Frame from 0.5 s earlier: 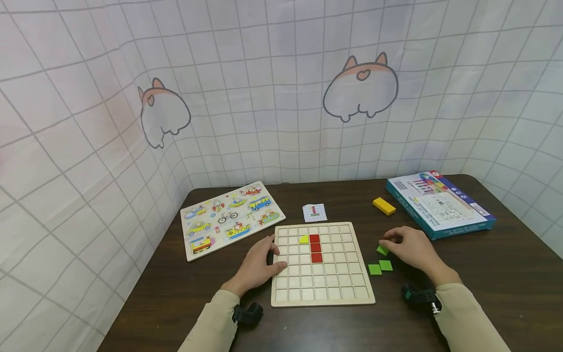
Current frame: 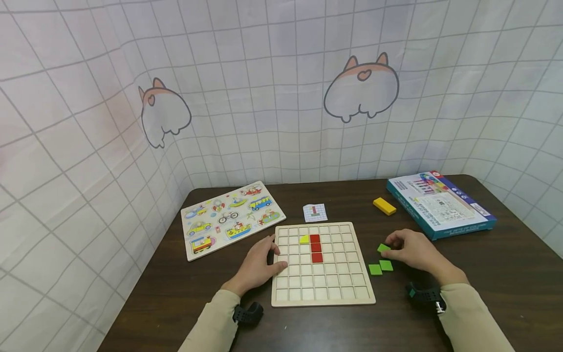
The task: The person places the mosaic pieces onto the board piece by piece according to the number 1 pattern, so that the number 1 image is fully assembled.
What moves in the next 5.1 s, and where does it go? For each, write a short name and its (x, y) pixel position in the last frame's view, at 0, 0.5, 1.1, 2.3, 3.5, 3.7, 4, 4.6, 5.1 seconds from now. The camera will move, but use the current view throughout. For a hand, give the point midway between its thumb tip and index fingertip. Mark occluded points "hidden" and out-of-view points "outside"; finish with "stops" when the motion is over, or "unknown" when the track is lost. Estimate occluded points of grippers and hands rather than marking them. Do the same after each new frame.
green square tile: (384, 249) (382, 245) (364, 239) (325, 260) (310, 268) stops
right hand: (379, 246) (378, 244) (363, 238) (322, 258) (307, 265) (304, 265) (304, 265) (303, 265) (308, 264)

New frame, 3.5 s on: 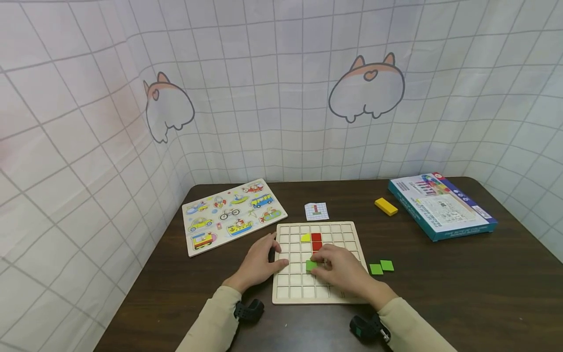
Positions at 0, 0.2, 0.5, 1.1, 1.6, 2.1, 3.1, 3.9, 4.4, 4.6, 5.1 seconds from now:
right hand: (308, 263) (306, 263) (305, 263) (305, 263) (310, 262) (328, 257) (376, 245) (380, 261) (380, 260) (381, 259) (380, 254)

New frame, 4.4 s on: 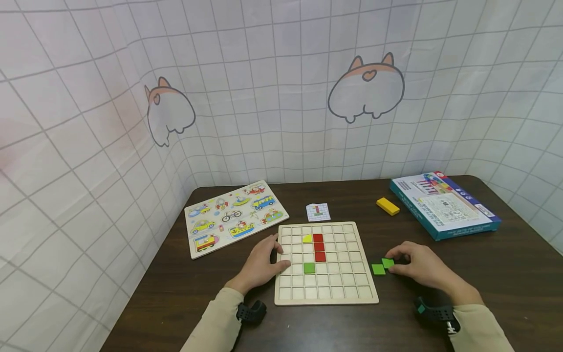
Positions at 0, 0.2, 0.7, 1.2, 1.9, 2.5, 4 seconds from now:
green square tile: (388, 263) (388, 260) (387, 257) (380, 252) (363, 257) (344, 259) (322, 267)
right hand: (382, 260) (383, 259) (381, 254) (374, 248) (357, 254) (340, 256) (318, 264)

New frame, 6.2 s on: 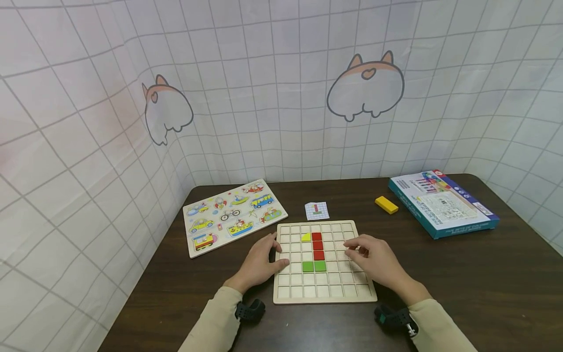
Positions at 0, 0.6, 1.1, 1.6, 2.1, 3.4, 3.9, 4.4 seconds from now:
green square tile: (377, 268) (377, 268) (377, 268) (377, 268) (376, 268) (375, 255) (362, 253) (351, 256)
right hand: (342, 246) (358, 242) (368, 244) (375, 252) (372, 262) (370, 254) (358, 249) (347, 254)

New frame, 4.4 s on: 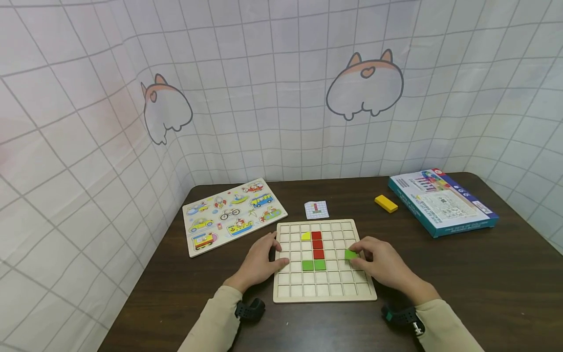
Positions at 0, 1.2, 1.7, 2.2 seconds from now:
green square tile: (350, 255) (332, 263) stops
right hand: (346, 253) (329, 261) stops

